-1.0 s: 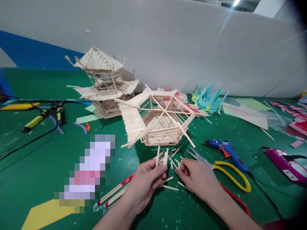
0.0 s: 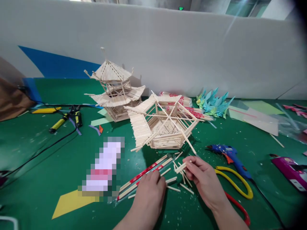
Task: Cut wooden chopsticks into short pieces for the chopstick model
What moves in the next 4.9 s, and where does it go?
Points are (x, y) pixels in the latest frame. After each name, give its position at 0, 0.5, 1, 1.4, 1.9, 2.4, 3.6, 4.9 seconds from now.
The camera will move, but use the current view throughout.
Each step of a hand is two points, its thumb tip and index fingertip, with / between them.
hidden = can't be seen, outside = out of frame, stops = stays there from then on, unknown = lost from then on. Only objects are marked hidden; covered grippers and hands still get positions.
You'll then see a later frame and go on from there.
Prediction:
long wooden chopstick piece: (163, 184) (163, 183) (148, 187) stops
short wooden chopstick piece: (180, 167) (176, 165) (167, 168) (158, 168) (132, 123) (137, 123) (135, 124) (165, 168)
short wooden chopstick piece: (182, 169) (177, 167) (171, 166) (169, 169) (167, 172) (167, 174) (167, 176) (172, 168)
left hand: (162, 183)/(165, 187) (165, 195)/(167, 191) (161, 174)/(167, 179) (155, 169)/(155, 185) (134, 124)/(133, 129) (138, 126)/(136, 128) (135, 127)/(135, 129) (162, 166)/(166, 177)
right hand: (186, 161)/(184, 163) (182, 161)/(179, 161) (170, 166)/(167, 166) (172, 164)/(166, 159) (170, 165)/(164, 162) (170, 167)/(165, 165) (168, 168)/(164, 167) (178, 162)/(172, 160)

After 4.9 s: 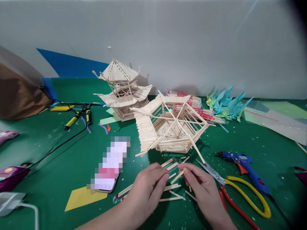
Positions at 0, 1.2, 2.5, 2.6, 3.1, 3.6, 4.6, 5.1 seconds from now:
left hand: (168, 175)/(171, 185) (142, 129)/(143, 131) (142, 128)/(141, 129) stops
right hand: (184, 170)/(178, 168) (179, 182)/(174, 179) (177, 183)/(172, 180) (177, 183)/(173, 180) (176, 183)/(172, 180) (175, 183)/(170, 180) stops

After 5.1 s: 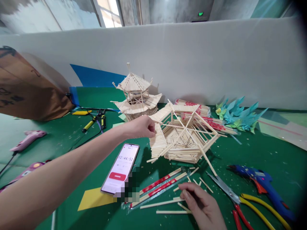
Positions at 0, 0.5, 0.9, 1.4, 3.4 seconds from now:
short wooden chopstick piece: hidden hidden hidden outside (189, 186)
left hand: (154, 136)/(152, 137) (153, 136)/(152, 138) (153, 137)/(153, 139) (191, 226)/(191, 229) (188, 186)/(191, 196)
right hand: (185, 193)/(178, 190) (184, 192)/(179, 190) (186, 193)/(180, 190) (208, 222)/(204, 221) unknown

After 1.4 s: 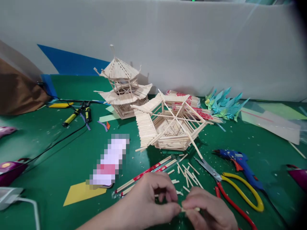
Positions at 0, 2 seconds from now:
short wooden chopstick piece: (186, 210) (177, 171)
left hand: (176, 205)/(177, 208) (176, 171)/(179, 180)

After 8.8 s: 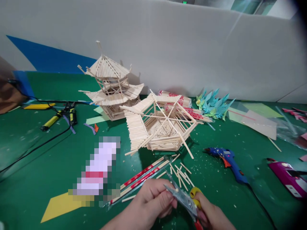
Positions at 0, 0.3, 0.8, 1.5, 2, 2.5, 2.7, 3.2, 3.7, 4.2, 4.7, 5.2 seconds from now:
red and yellow handled scissors: (193, 209) (193, 211) (193, 211) (192, 208) (200, 202) (208, 196) (219, 187) (215, 176) stops
short wooden chopstick piece: (175, 193) (175, 190) (173, 190) (174, 194) (165, 183) (159, 174) (158, 174) (169, 164) (172, 162) (165, 165) (164, 168) (164, 168)
left hand: (173, 193)/(175, 209) (174, 191)/(174, 208) (173, 189)/(173, 208) (174, 192)/(179, 207) (170, 198)/(175, 206) (159, 177)/(166, 187) (157, 171)/(164, 180) (170, 164)/(173, 170) (174, 164)/(178, 166) (169, 161)/(173, 165) (169, 160)/(169, 165) (168, 159)/(168, 164)
right hand: (190, 214)/(186, 209) (186, 218)/(182, 213) (186, 198)/(182, 219) (195, 223)/(187, 205) unknown

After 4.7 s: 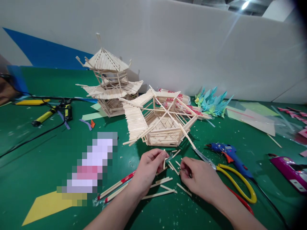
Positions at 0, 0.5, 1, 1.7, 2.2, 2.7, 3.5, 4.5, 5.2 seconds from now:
short wooden chopstick piece: (165, 161) (164, 161) (164, 159) (165, 163) (168, 165) (169, 163) (169, 155) (128, 116) (129, 117)
short wooden chopstick piece: hidden (171, 159) (167, 159) (166, 163) (170, 165) (172, 162) (173, 160) (168, 166) (169, 168)
left hand: (169, 152)/(170, 158) (168, 151)/(169, 157) (169, 152)/(169, 159) (169, 153)/(169, 158) (173, 155)/(172, 163) (176, 159)/(174, 168) (172, 158)/(173, 165) (128, 117)/(128, 120) (130, 119)/(129, 121)
right hand: (186, 171)/(184, 173) (177, 163)/(174, 163) (166, 159)/(168, 160) (168, 157)/(167, 153) (170, 159)/(169, 156) (172, 153)/(173, 154) (176, 150)/(175, 151) (172, 156)/(170, 158) (173, 158)/(170, 161)

